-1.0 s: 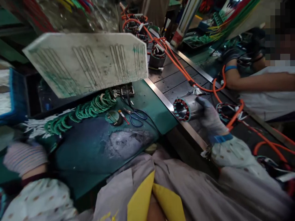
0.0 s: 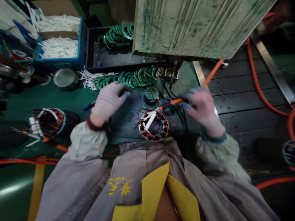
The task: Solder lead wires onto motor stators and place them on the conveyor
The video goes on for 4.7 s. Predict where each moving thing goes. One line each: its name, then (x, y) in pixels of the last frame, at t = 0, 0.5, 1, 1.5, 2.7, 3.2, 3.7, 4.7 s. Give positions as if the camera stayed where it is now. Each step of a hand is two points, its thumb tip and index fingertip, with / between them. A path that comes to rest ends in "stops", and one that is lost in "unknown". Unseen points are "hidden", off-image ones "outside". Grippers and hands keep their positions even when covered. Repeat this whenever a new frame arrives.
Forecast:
motor stator with orange cable: (153, 125) (154, 126) (155, 127) (155, 126) (155, 126) (147, 123) (145, 121) (146, 119)
black soldering iron: (174, 72) (174, 72) (174, 72) (174, 72) (174, 72) (174, 72) (174, 72) (189, 68)
left hand: (128, 93)/(129, 92) (146, 112)/(143, 107) (161, 115)/(149, 117) (159, 110)/(151, 113) (161, 92)/(153, 94) (158, 112)/(154, 108) (154, 105)/(151, 103) (164, 98)/(151, 101)
right hand: (175, 107)/(174, 104) (174, 126)/(170, 123) (177, 121)/(172, 114) (171, 125)/(165, 114) (156, 99)/(154, 109) (154, 128)/(157, 112) unknown

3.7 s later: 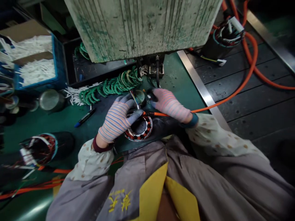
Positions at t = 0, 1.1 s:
black soldering iron: (158, 69) (171, 61)
left hand: (142, 110)/(139, 108) (146, 103)/(136, 106)

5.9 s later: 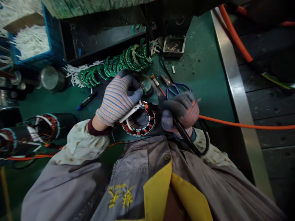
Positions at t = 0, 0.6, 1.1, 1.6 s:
right hand: (157, 106)/(153, 101) (162, 115)/(155, 114) (154, 108)/(150, 103) (157, 109)/(153, 104)

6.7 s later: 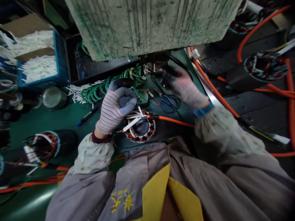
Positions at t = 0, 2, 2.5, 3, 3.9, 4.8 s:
motor stator with orange cable: (140, 126) (270, 128) stops
motor stator with orange cable: hidden (258, 26) (229, 57) (219, 102) (148, 140) (144, 132)
right hand: (158, 77)/(151, 78) (249, 91)/(246, 88) (214, 61)/(227, 56) (227, 95)/(215, 80) (167, 146)/(157, 141) (183, 127)/(175, 121)

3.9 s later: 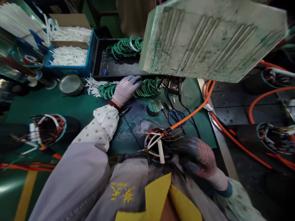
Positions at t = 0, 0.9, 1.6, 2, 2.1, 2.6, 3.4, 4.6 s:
motor stator with orange cable: (157, 145) (153, 137) (154, 138) (154, 137) (155, 137) (156, 137) (153, 136) (152, 136)
left hand: (137, 84)/(143, 83) (151, 106)/(158, 106) (147, 126)/(148, 124) (163, 127)/(145, 128) (167, 125)/(147, 129) (161, 136)/(149, 133) (166, 119)/(154, 124) (153, 108)/(152, 104)
right hand: (172, 156)/(163, 149) (190, 142)/(185, 134) (175, 166)/(169, 172) (186, 122)/(181, 122) (195, 124)/(188, 126) (189, 123)/(192, 132) (177, 138)/(169, 131) (163, 121)/(163, 121)

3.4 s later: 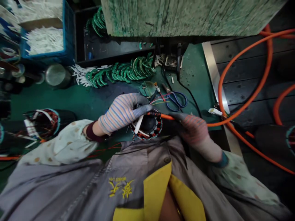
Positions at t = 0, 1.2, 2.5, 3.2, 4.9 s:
black soldering iron: (179, 60) (179, 60) (179, 60) (179, 60) (197, 58)
left hand: (156, 105)/(147, 111) (145, 94)/(144, 89) (146, 84)/(140, 87) (157, 89)/(143, 92) (151, 96)/(146, 96)
right hand: (175, 123)/(166, 117) (158, 107)/(159, 107) (142, 95)/(144, 101) (152, 107)/(149, 110) (181, 58)/(179, 58)

